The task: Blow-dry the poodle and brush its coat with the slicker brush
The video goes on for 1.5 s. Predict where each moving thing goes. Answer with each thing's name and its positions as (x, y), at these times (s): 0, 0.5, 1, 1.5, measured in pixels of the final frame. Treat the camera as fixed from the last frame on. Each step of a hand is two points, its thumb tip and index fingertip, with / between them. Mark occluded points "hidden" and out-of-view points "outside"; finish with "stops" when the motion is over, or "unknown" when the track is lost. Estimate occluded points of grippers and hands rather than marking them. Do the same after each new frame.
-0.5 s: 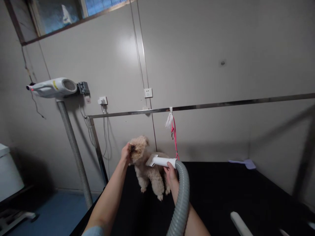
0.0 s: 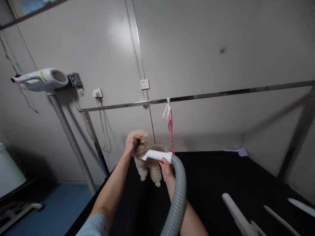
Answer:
white dryer nozzle with gray hose: hidden (170, 155) (175, 153) (159, 143)
cream poodle: (147, 161) (152, 161) (151, 155) hidden
left hand: (135, 135)/(137, 139) (148, 134)/(148, 139) (147, 148)/(149, 154) unknown

